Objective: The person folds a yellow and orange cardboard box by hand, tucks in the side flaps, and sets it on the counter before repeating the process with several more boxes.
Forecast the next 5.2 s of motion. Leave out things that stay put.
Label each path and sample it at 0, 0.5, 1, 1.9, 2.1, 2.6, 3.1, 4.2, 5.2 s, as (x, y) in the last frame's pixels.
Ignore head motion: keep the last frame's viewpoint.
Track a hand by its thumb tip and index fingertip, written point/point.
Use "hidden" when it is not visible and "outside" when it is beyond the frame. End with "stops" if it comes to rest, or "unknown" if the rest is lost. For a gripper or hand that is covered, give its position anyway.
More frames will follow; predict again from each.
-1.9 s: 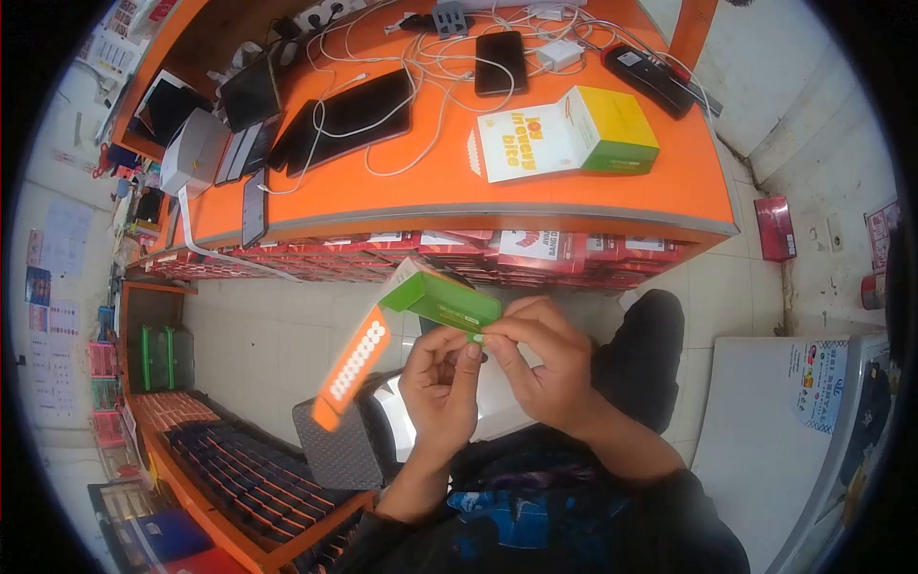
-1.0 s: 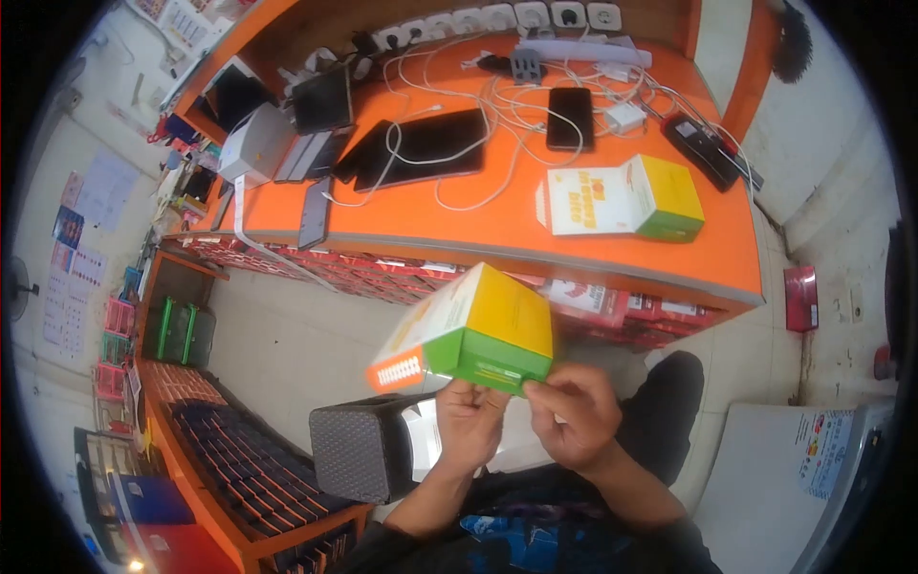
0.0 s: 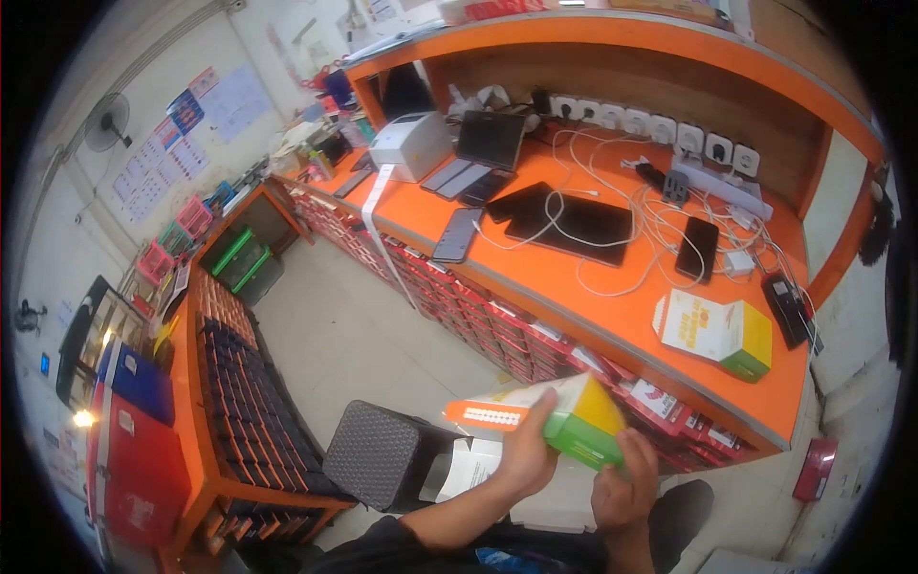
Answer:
yellow, orange and green cardboard food box: (552, 416) (536, 421) (547, 451) (552, 426) (549, 434) (568, 431) (561, 442) (599, 418) (592, 425)
left hand: (538, 392)/(573, 391) (586, 450)/(586, 437) (586, 464)/(585, 449) (584, 450)/(582, 436) (576, 456)/(580, 440) (587, 452)/(588, 438) (582, 458)/(583, 435) (532, 401)/(548, 382) (592, 451)/(589, 442)
right hand: (600, 468)/(609, 468) (615, 457)/(625, 449) (614, 457)/(617, 454) (612, 455)/(618, 451) (610, 453)/(618, 448) (622, 454)/(632, 450) (622, 455)/(635, 449) (610, 471)/(646, 419) (613, 458)/(626, 446)

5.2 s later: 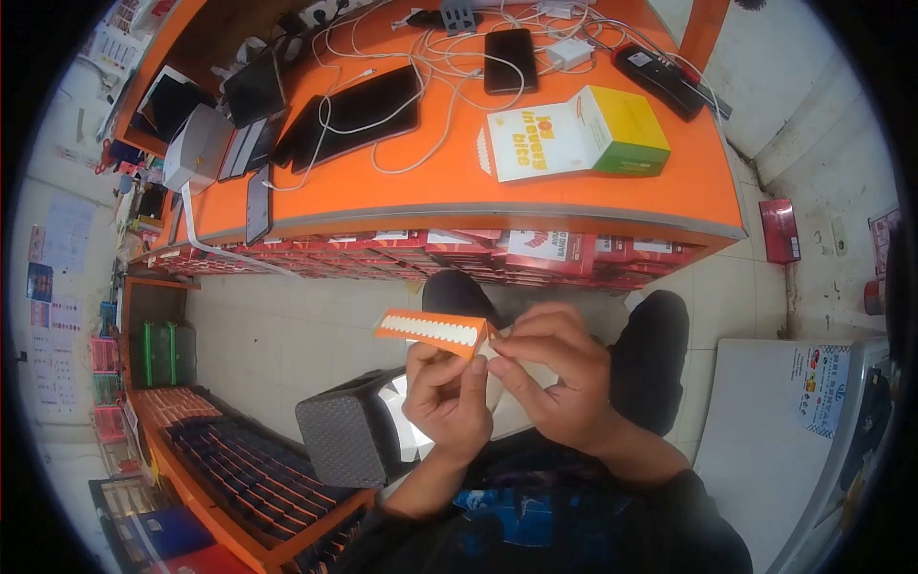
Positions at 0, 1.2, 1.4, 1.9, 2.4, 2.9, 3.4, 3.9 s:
yellow, orange and green cardboard food box: (448, 336) (445, 326) (425, 315) (448, 330) (431, 325) (430, 343) (423, 323) (427, 318)
left hand: (473, 360)/(460, 355) (470, 367)/(460, 351) (516, 375)/(513, 358) (444, 344)/(469, 320) (470, 355)/(481, 348) (483, 352)/(486, 337) (484, 349)/(484, 334) (481, 354)/(471, 333)
right hand: (498, 362)/(501, 345) (492, 373)/(498, 359) (504, 360)/(518, 329) (500, 365)/(498, 356) (499, 362)/(508, 345) (510, 348)/(510, 333) (506, 344)/(507, 331) (498, 363)/(497, 346)

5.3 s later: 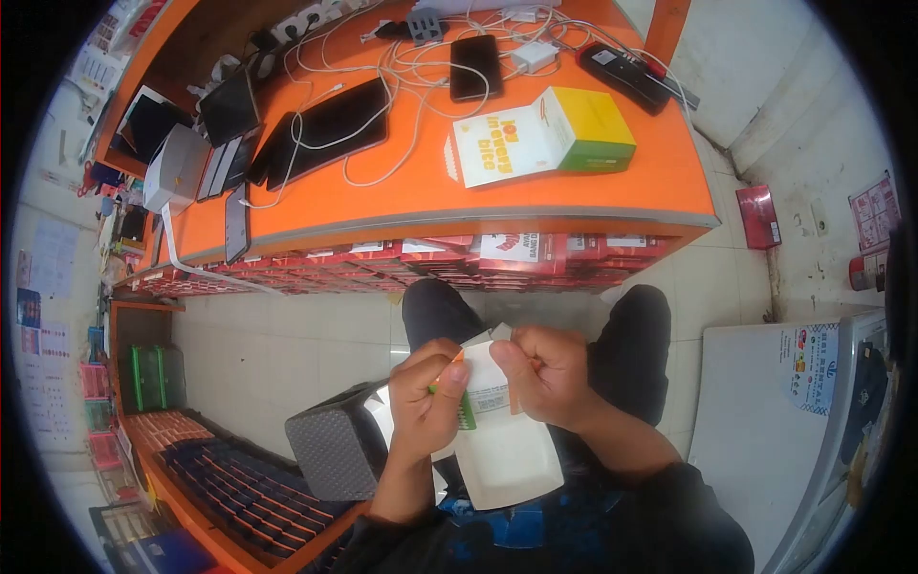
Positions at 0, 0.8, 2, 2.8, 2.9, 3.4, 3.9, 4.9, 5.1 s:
yellow, orange and green cardboard food box: (495, 416) (494, 365) (524, 100) (538, 141) (538, 138) (544, 130) stops
yellow, orange and green cardboard food box: (384, 413) (384, 413) (384, 413) (384, 413) (384, 413) (461, 389) (468, 381) (417, 330) (418, 337)
left hand: (464, 364)/(466, 379) (423, 337)/(437, 345) (617, 172)/(613, 111) (498, 162)/(485, 113) (485, 172)/(472, 119) (517, 435)/(501, 408) (493, 406)/(489, 398) (435, 370)/(415, 339) (462, 381)/(419, 345)
right hand: (488, 355)/(513, 369) (527, 325)/(496, 336) (542, 154)/(549, 104) (552, 148)/(561, 106) (553, 151)/(564, 108) (583, 184)/(597, 129) (550, 346)/(554, 304) (478, 402)/(474, 384) (481, 386)/(482, 366)

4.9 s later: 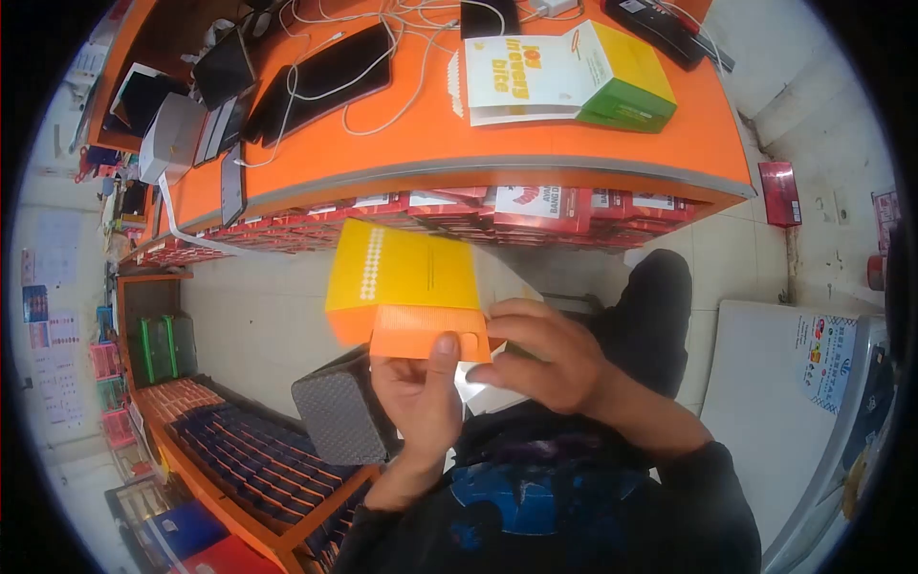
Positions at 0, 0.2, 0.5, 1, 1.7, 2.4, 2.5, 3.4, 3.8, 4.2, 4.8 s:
yellow, orange and green cardboard food box: (423, 294) (425, 302) (416, 289) (412, 278) (413, 282) (396, 282) (399, 279) (396, 305) (419, 283) (418, 267) (424, 268)
left hand: (442, 341)/(420, 305) (473, 355)/(425, 313) (502, 351)/(470, 306) (485, 336)/(467, 300) (476, 333)/(473, 301) (468, 330)/(461, 296) (471, 326)/(462, 294) (371, 337)/(336, 290) (399, 324)/(394, 324) (460, 316)/(449, 298) (466, 317)/(446, 311)
right hand: (490, 377)/(487, 358) (495, 359)/(496, 338) (510, 328)/(511, 312) (514, 321)/(509, 304) (506, 316)/(502, 296) (494, 330)/(487, 312) (497, 324)/(490, 306) (476, 351)/(473, 339) (487, 339)/(474, 318) (488, 327)/(487, 305) (491, 323)/(489, 302)

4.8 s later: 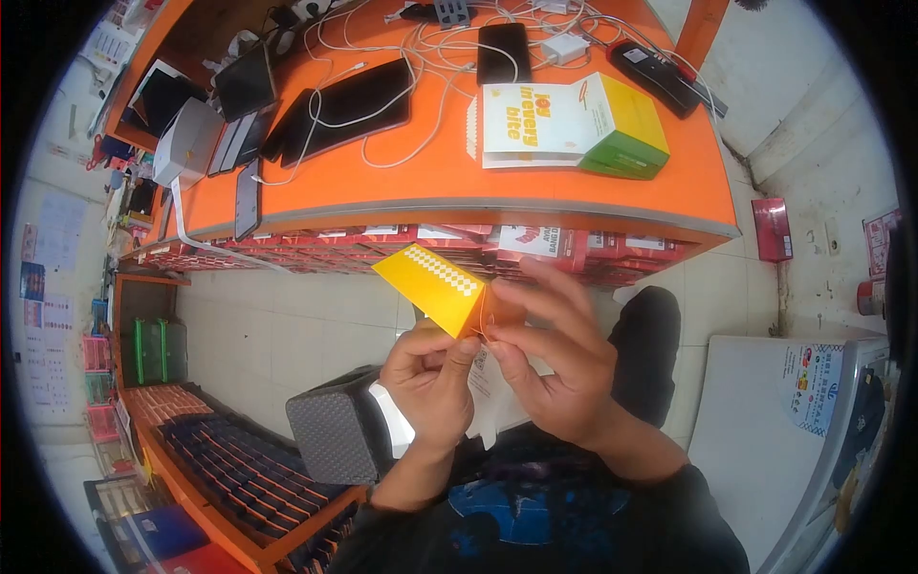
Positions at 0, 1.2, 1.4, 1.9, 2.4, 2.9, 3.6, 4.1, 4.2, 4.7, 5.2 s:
yellow, orange and green cardboard food box: (445, 294) (426, 348) (442, 329) (437, 309) (416, 307) (420, 301) (423, 299) (442, 296) (432, 316) (439, 322) (419, 359)
left hand: (472, 342)/(454, 335) (377, 339)/(423, 307) (419, 328)/(435, 303) (446, 341)/(450, 322) (475, 342)/(478, 321) (487, 344)/(477, 323) (490, 350)/(476, 328) (455, 353)/(445, 323) (441, 355)/(439, 320) (429, 325)/(435, 296) (468, 357)/(457, 331)
right hand: (495, 347)/(495, 329) (496, 366)/(475, 361) (502, 368)/(495, 358) (499, 359)/(513, 346) (502, 338)/(503, 322) (503, 336)/(504, 322) (504, 344)/(503, 327) (497, 371)/(485, 350) (506, 365)/(500, 349) (487, 377)/(481, 363) (497, 343)/(502, 331)

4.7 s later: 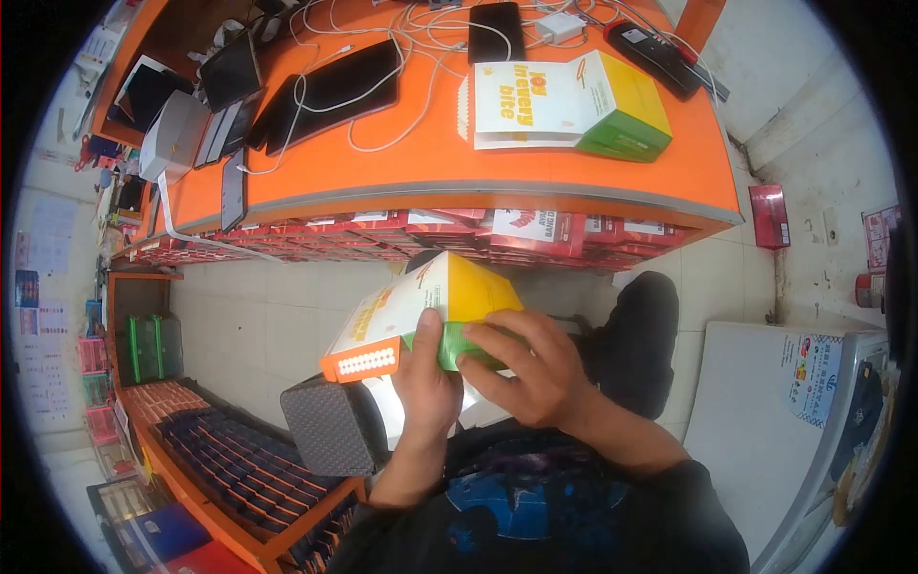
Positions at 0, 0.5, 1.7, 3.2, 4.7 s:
yellow, orange and green cardboard food box: (430, 313) (411, 351) (446, 316) (454, 281) (431, 318)
left hand: (420, 315)/(426, 285) (463, 347)/(450, 321) (478, 359)/(453, 316) (447, 349)/(440, 338) (461, 373)/(442, 336)
right hand: (482, 370)/(475, 355) (493, 334)/(498, 321) (492, 361)/(511, 267) (493, 342)/(505, 321) (481, 385)/(488, 369)

